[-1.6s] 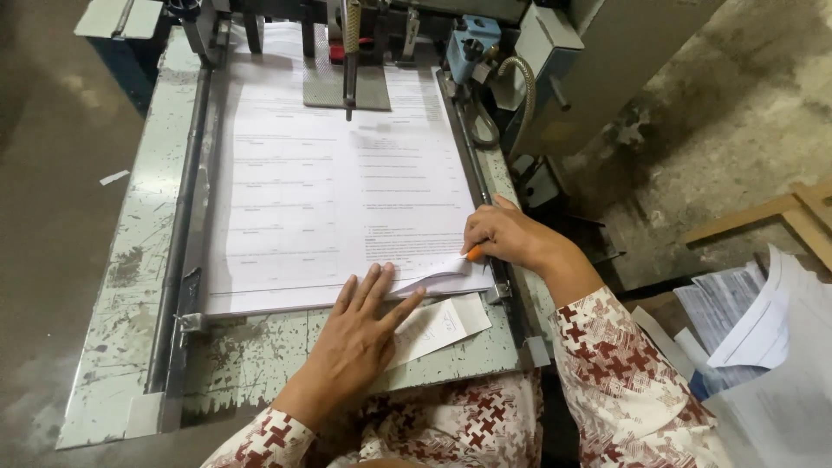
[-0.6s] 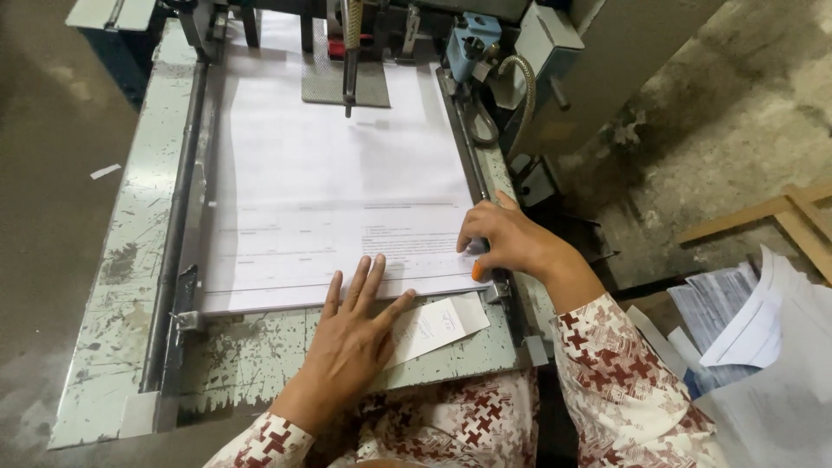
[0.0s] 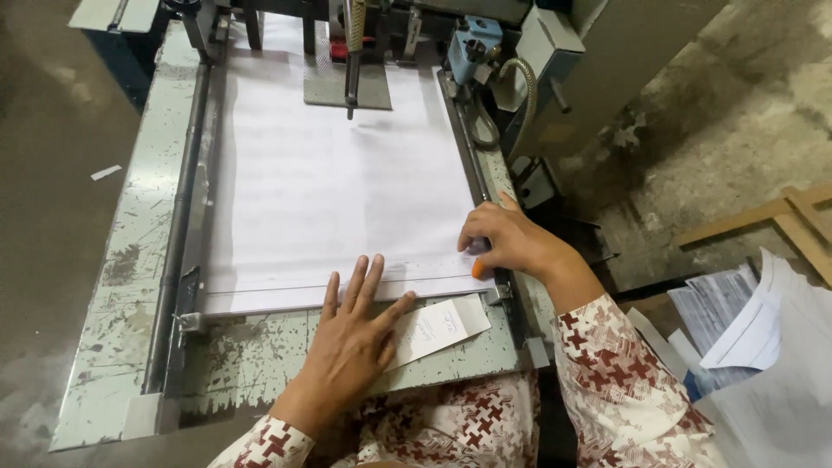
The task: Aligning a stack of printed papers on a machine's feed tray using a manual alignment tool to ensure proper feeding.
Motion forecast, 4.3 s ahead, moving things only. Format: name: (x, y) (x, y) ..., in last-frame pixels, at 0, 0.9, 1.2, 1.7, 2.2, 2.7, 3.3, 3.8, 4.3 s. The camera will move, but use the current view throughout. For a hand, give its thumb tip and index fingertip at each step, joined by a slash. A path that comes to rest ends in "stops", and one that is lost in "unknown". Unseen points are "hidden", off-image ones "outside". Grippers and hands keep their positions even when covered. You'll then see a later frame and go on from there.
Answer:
right hand: (479, 268)/(466, 256) (465, 267)/(470, 257) (475, 285)/(468, 256) (476, 285)/(469, 258) (478, 285)/(470, 258) (477, 286)/(470, 258) (468, 276)/(468, 259) (470, 270)/(471, 258) (466, 261)/(465, 251)

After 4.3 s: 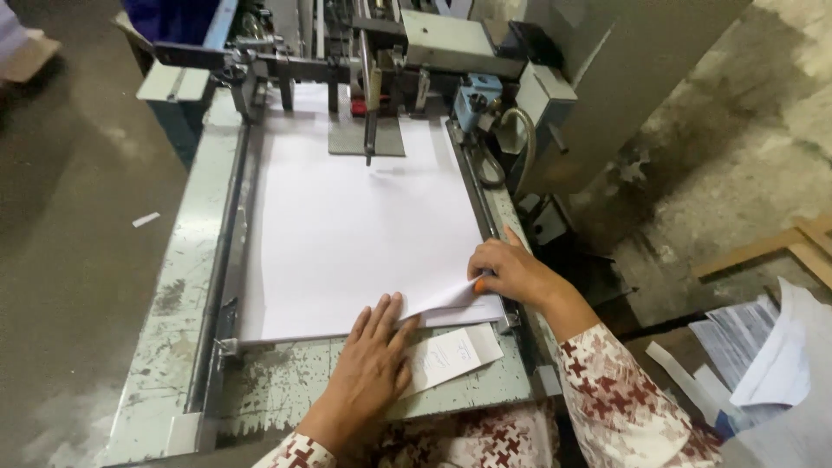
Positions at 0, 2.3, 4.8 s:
bunch of white paper sheets: (361, 231) outside outside
right hand: (474, 293)/(473, 284) outside (735, 407)/(725, 391)

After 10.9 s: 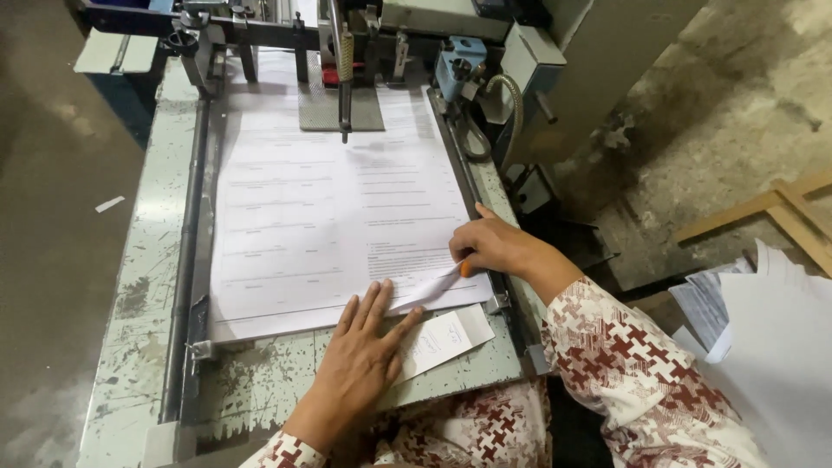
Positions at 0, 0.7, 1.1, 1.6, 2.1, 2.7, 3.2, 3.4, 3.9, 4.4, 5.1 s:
right hand: (463, 274)/(469, 267) (473, 289)/(466, 269) (468, 278)/(469, 267) (469, 278)/(468, 268) (472, 284)/(471, 271) (472, 294)/(468, 271) (472, 292)/(468, 271) (466, 278)/(471, 268) (465, 278)/(469, 269) (466, 271)/(470, 267) (473, 292)/(468, 271)

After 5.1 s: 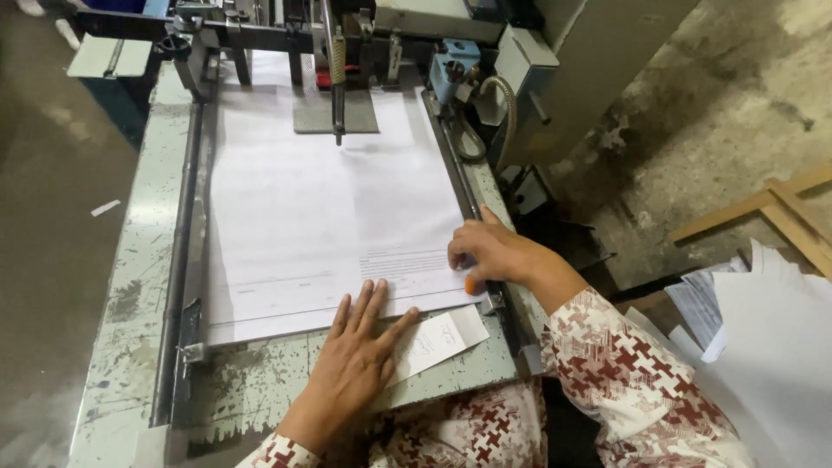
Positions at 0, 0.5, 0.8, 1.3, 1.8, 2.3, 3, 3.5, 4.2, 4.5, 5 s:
right hand: (468, 292)/(463, 272) (470, 291)/(465, 272) (456, 273)/(458, 264) (461, 275)/(463, 270) (473, 295)/(466, 270) (473, 293)/(467, 269) (465, 270)/(469, 266) (467, 269)/(469, 266) (475, 294)/(467, 268) (469, 275)/(470, 266) (470, 279)/(469, 267)

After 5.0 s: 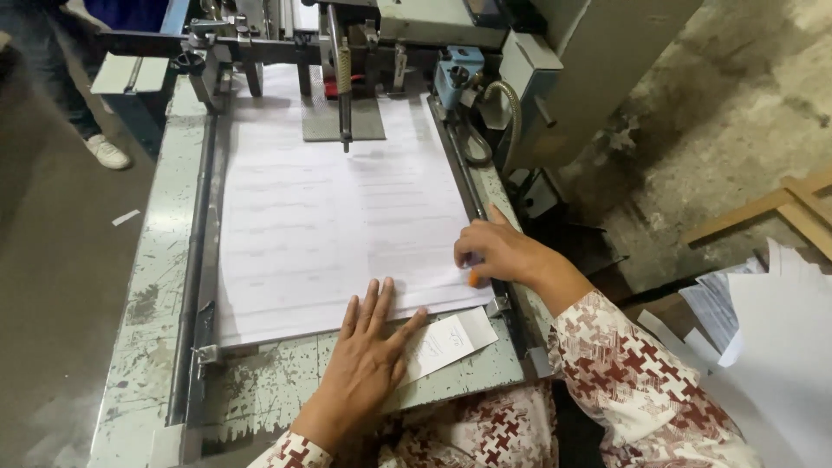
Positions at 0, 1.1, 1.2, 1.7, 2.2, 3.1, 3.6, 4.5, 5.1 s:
right hand: (471, 283)/(470, 272) (471, 291)/(471, 272) (467, 277)/(472, 271) (473, 299)/(466, 277) (467, 277)/(470, 269) (473, 297)/(463, 274) (472, 298)/(463, 273) (473, 290)/(468, 273) (473, 302)/(464, 273)

